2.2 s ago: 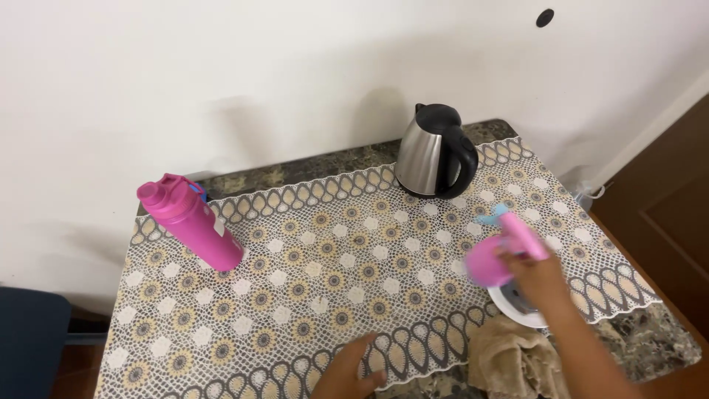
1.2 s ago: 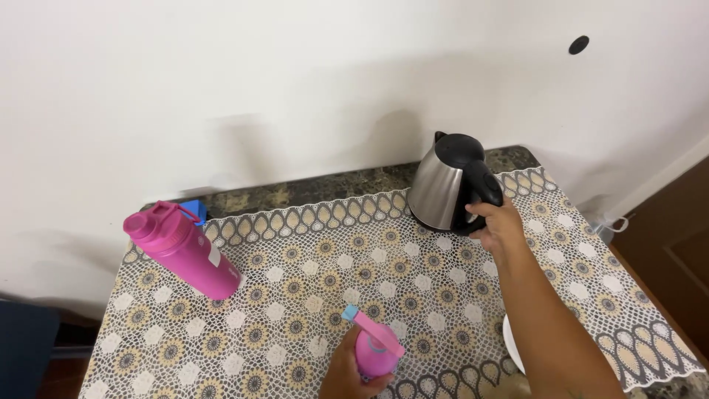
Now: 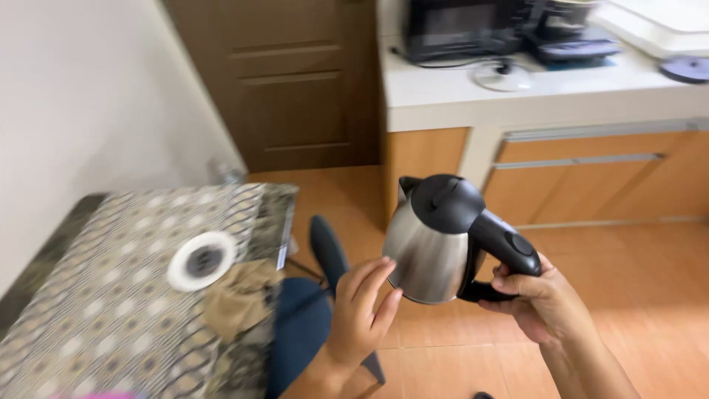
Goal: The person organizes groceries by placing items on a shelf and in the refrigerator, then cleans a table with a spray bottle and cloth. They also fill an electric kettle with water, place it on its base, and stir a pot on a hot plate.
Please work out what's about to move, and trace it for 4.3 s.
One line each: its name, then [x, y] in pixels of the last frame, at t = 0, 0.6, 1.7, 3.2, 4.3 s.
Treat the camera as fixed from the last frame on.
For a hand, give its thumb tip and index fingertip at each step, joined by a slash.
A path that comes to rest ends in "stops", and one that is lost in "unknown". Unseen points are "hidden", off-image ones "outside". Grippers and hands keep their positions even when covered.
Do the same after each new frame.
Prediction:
steel electric kettle: [441, 244] outside outside outside outside
black kettle lid: [446, 202] outside outside outside outside
left hand: [395, 292]/[386, 260] outside outside outside outside
right hand: [503, 283]/[507, 257] outside outside outside outside

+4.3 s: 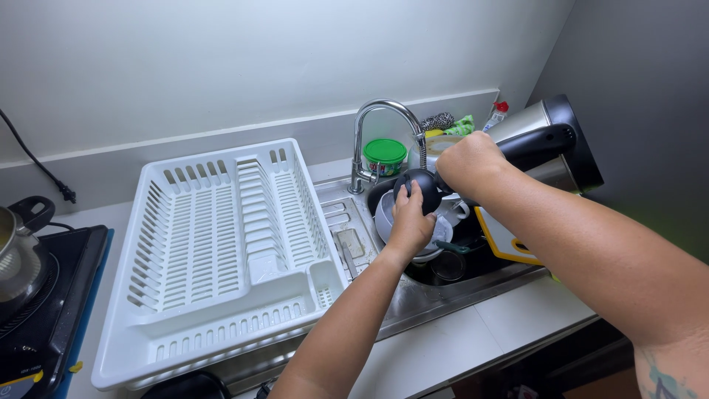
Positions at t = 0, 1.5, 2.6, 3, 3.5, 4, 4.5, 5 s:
steel electric kettle: [534, 150] [327, 392] [295, 372] [223, 377] outside outside outside outside
black kettle lid: [418, 188] [296, 349] [345, 292] [278, 280] [187, 349] outside outside outside
round black kettle base: [186, 389] [186, 389] outside outside outside outside outside outside
left hand: [433, 215]/[412, 180] [343, 398]/[286, 326] outside outside outside outside outside outside
right hand: [462, 176]/[464, 179] [391, 328]/[389, 310] [395, 330]/[402, 308] [342, 319]/[346, 310] [267, 371]/[271, 353] outside/[144, 379] outside outside

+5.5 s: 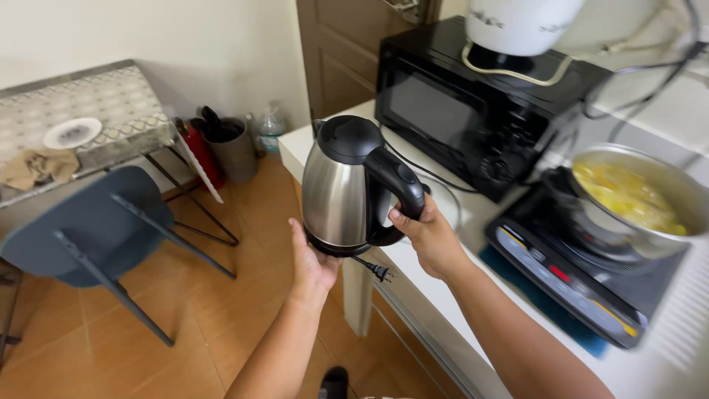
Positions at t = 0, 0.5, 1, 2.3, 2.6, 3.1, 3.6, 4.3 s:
steel electric kettle: [348, 186] [337, 130] [362, 122] [339, 133] stops
black kettle lid: [349, 137] [323, 71] [342, 65] hidden hidden hidden hidden hidden
round black kettle base: [336, 246] [328, 182] [349, 171] [343, 157] stops
left hand: [290, 220]/[321, 216] [295, 147]/[316, 155] [314, 157]/[321, 165] [155, 389]/[157, 337] outside outside outside outside
right hand: [390, 211]/[398, 205] [357, 144]/[367, 144] [388, 135]/[405, 132] [99, 294]/[31, 351] outside [44, 170]/[44, 172] [129, 159]/[127, 164] [116, 159]/[116, 159]

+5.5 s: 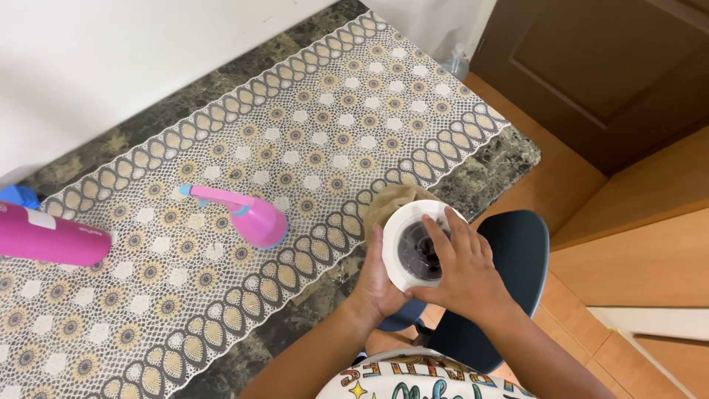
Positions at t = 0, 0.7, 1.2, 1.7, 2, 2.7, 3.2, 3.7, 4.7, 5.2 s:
small white plate with dark food: [424, 248] [432, 259] [439, 251] [550, 319] outside outside outside outside hidden hidden
clear plastic plate cover: [425, 246] [476, 230] [441, 246] [552, 319] outside outside outside outside hidden hidden
left hand: [373, 224]/[422, 222] [386, 228]/[429, 229] [397, 226]/[443, 232] [474, 258]/[518, 276] [615, 338]/[662, 365] outside outside outside outside outside/[584, 381]
right hand: [411, 296]/[426, 214] [481, 240]/[487, 190] [421, 294]/[450, 226] [585, 329]/[573, 315] outside outside outside outside outside [597, 356]/[584, 356]

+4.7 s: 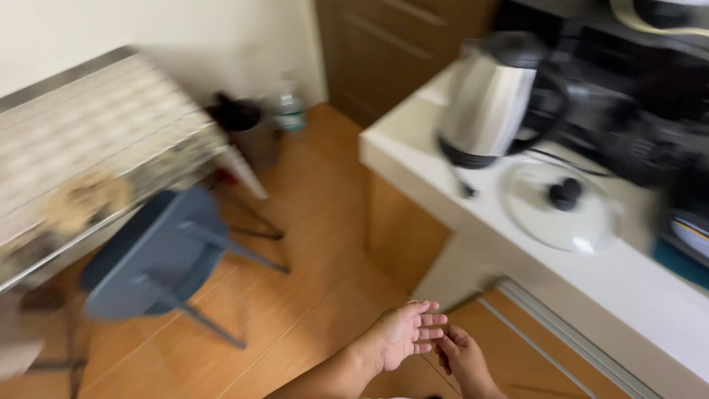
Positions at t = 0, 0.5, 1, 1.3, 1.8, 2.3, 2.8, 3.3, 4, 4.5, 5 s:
beige cleaning cloth: [86, 202] [86, 202] [86, 202] [129, 192] [126, 178] [65, 179] [72, 172] [107, 161] [72, 220] [176, 158] [77, 179]
left hand: [424, 303]/[435, 308] [164, 337]/[183, 327] [8, 328]/outside [5, 234]/outside outside outside/[1, 194] outside/[3, 198] [35, 228]/[49, 230] outside outside outside
right hand: [438, 333]/[433, 337] [218, 310]/[215, 313] [119, 215]/[126, 200] [113, 215]/[120, 185] [153, 170]/[154, 169] [94, 165]/[109, 164] [101, 157]/[111, 157] [138, 151]/[142, 143] [52, 253]/[81, 227] [188, 165]/[195, 153] [83, 195]/[88, 198]

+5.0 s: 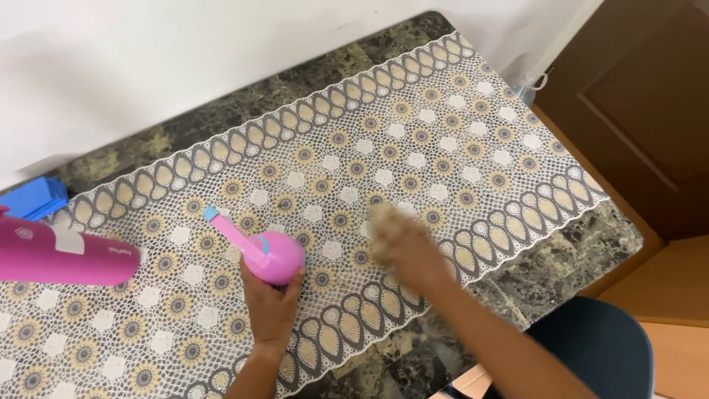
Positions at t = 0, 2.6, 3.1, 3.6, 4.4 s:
pink spray bottle: [267, 254] hidden hidden [293, 248] [286, 242]
beige cleaning cloth: [393, 233] [368, 63] [256, 100] [613, 125] [605, 156]
right hand: [384, 251]/[385, 252] [358, 77]/[353, 86] [245, 120]/[238, 110] [550, 146]/[542, 139] [583, 155]/[579, 151]

